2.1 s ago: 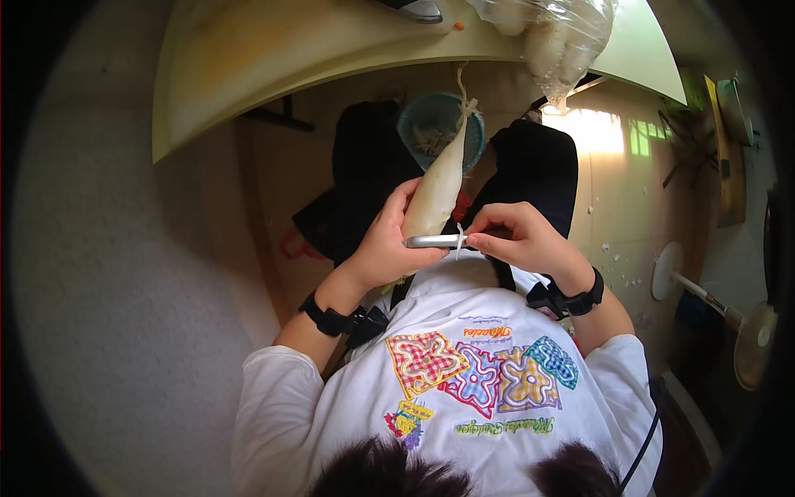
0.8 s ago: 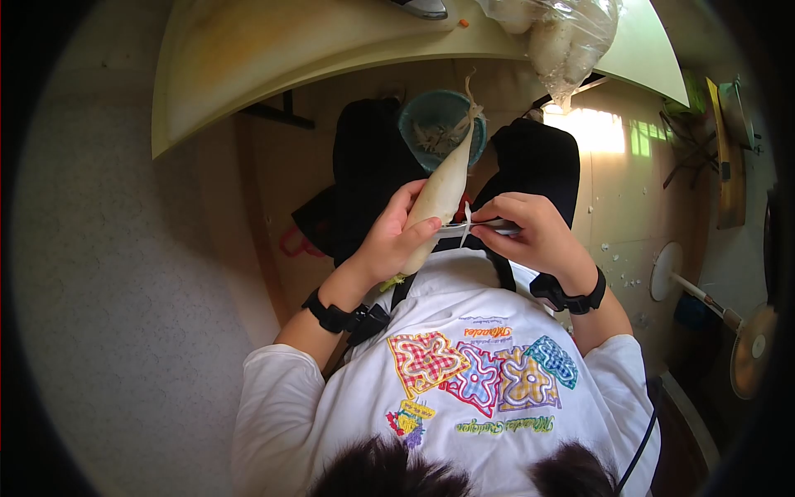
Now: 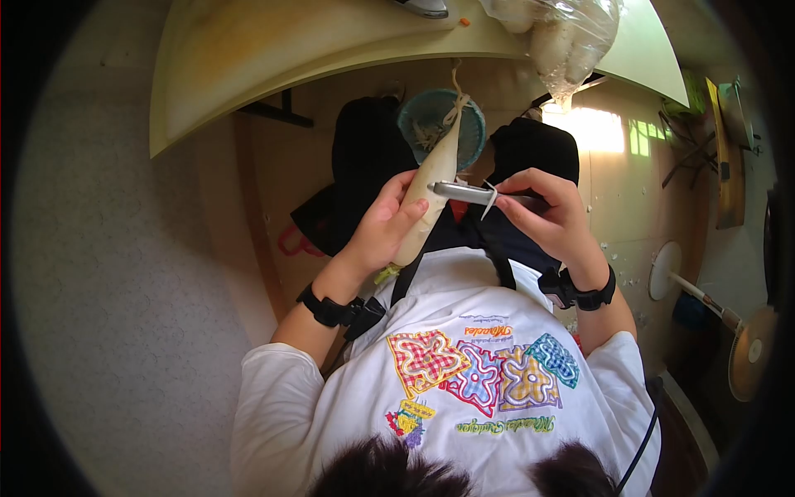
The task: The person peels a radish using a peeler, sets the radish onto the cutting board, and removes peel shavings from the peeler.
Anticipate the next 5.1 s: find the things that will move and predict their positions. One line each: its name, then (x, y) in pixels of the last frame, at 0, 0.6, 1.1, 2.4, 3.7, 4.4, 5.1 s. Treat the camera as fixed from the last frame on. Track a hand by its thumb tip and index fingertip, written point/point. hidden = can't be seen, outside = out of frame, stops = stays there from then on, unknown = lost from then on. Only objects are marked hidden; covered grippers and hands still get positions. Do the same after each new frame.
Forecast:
metal peeler: (478, 195) (453, 204) (456, 188) (477, 166) (484, 172) (455, 199) (457, 191)
left hand: (423, 201)/(428, 173) (449, 234)/(432, 172) (434, 214)/(432, 174) unknown
right hand: (501, 203)/(503, 192) (475, 212)/(473, 200) (476, 200)/(471, 185) (493, 178)/(490, 171) (504, 184)/(498, 177) (474, 206)/(474, 196) (477, 197)/(479, 189)

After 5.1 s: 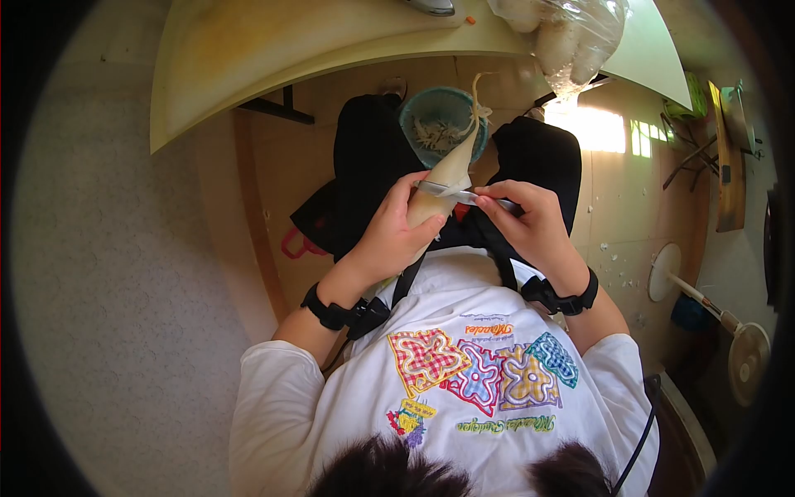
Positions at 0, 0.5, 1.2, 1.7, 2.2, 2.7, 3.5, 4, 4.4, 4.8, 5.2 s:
metal peeler: (462, 195) (470, 185) (493, 157) (459, 201) (468, 187) (500, 157) (482, 170) (509, 145) (533, 131) (557, 115) (495, 161)
right hand: (482, 202)/(484, 194) (488, 192)/(489, 182) (502, 180)/(507, 163) (476, 217)/(476, 199) (482, 201)/(482, 185) (511, 175)/(512, 162) (497, 183)/(499, 171) (521, 159)/(524, 150) (541, 148)/(543, 140) (563, 138)/(564, 131) (511, 179)/(510, 164)

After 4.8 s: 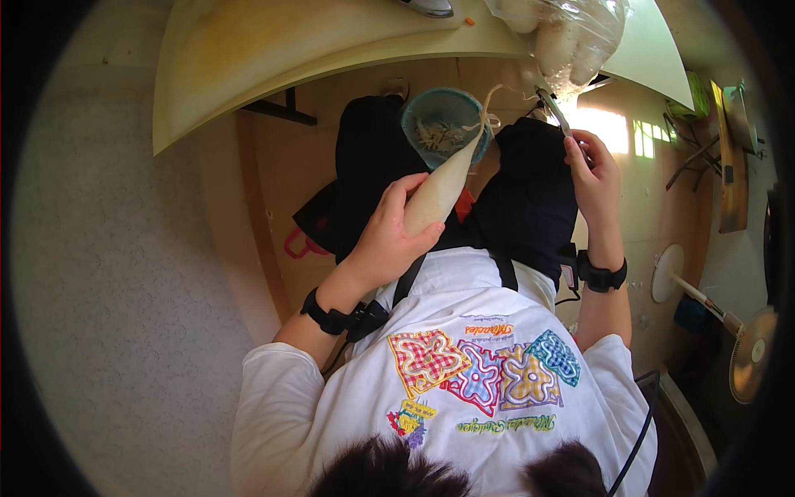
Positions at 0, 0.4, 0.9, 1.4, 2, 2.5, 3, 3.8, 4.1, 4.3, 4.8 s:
metal peeler: (560, 118) (498, 165) (462, 203) (466, 198) (470, 195) (453, 216) (508, 135) (453, 206) (482, 165) (499, 165) (456, 206)
left hand: (440, 228)/(425, 181) (445, 225)/(432, 181) (450, 223)/(433, 175) (441, 211)/(430, 176) (454, 222)/(432, 174) (467, 244)/(440, 169) (420, 188)/(437, 169) (402, 155)/(458, 166) (401, 157)/(455, 173) (403, 157)/(458, 175) (403, 154)/(462, 182)
right hand: (566, 141)/(567, 134) (513, 184)/(513, 168) (479, 216)/(475, 202) (481, 211)/(479, 196) (470, 221)/(472, 195) (470, 225)/(460, 205) (508, 154)/(514, 132) (457, 222)/(444, 199) (471, 183)/(479, 178) (489, 185)/(498, 180) (460, 222)/(445, 176)

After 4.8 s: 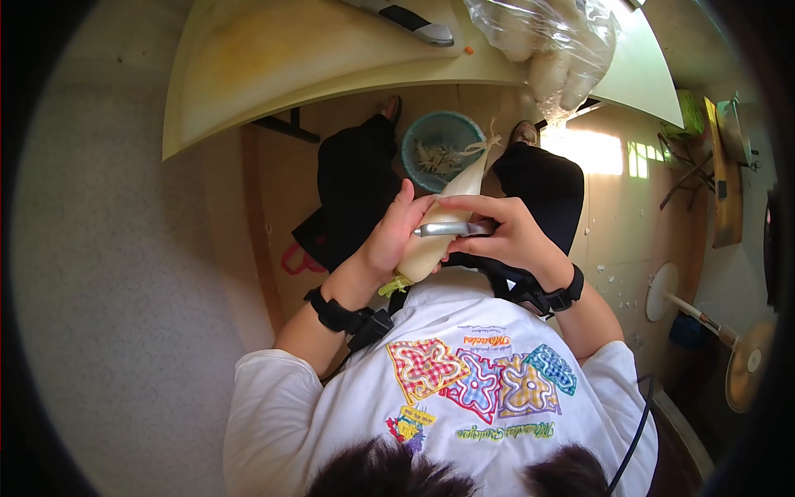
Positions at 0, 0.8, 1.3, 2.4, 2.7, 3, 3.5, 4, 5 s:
white radish: (441, 219) (443, 223) (444, 222) (430, 235) (421, 241) (407, 237) (412, 237) (429, 245) (407, 254)
metal peeler: (453, 229) (520, 139) (525, 138) (552, 140) (565, 137) (583, 129) (521, 129) (504, 139) (545, 142)
left hand: (403, 177)/(459, 206) (408, 178)/(463, 205) (424, 193)/(460, 208) (409, 208)/(439, 211) (403, 215)/(432, 219) (387, 217)/(414, 217) (389, 212)/(420, 212) (403, 226)/(443, 220) (374, 239)/(417, 231)
right hand: (456, 245)/(443, 200) (510, 157)/(514, 157) (511, 159)/(511, 157) (534, 144)/(532, 141) (546, 140)/(544, 142) (564, 135)/(561, 137) (514, 146)/(513, 131) (493, 173)/(476, 156) (530, 146)/(521, 142)

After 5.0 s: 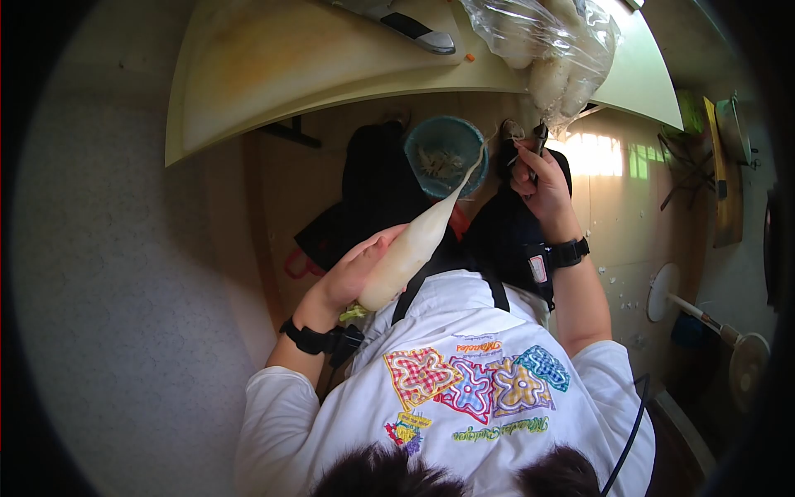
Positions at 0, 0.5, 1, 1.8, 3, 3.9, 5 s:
white radish: (409, 252) (412, 249) (418, 248) (419, 246) (430, 214) (433, 225) (428, 235)
metal peeler: (540, 145) (521, 136) (504, 142) (516, 138) (468, 192) (451, 222) (496, 167)
left hand: (378, 237)/(419, 231) (384, 234)/(420, 224) (396, 233)/(425, 228) (404, 234)/(424, 226) (441, 228)/(438, 193) (440, 234)/(443, 200) (436, 251)/(442, 216)
right hand: (525, 150)/(517, 146) (507, 158)/(499, 151) (489, 172)/(479, 174) (499, 162)/(494, 167) (487, 208)/(479, 212) (475, 231)/(470, 228) (511, 184)/(501, 193)

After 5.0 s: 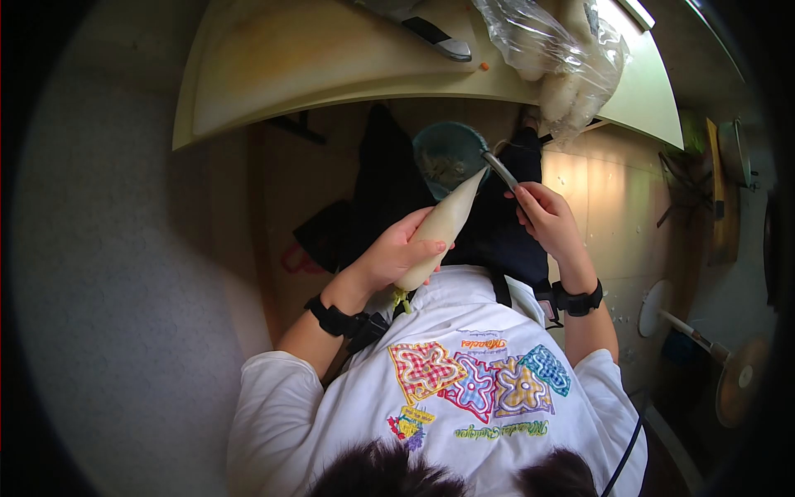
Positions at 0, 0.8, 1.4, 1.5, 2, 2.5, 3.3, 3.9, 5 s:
metal peeler: (503, 173) (554, 164) (520, 185) (508, 182) (454, 230) (450, 233) (460, 238) (466, 223) (491, 185)
right hand: (516, 189)/(507, 197) (557, 166)/(543, 173) (531, 192)/(516, 203) (524, 196)/(512, 206) (475, 239)/(472, 236) (470, 243)/(466, 238) (481, 245)/(476, 242) (485, 232)/(481, 229) (507, 200)/(503, 199)

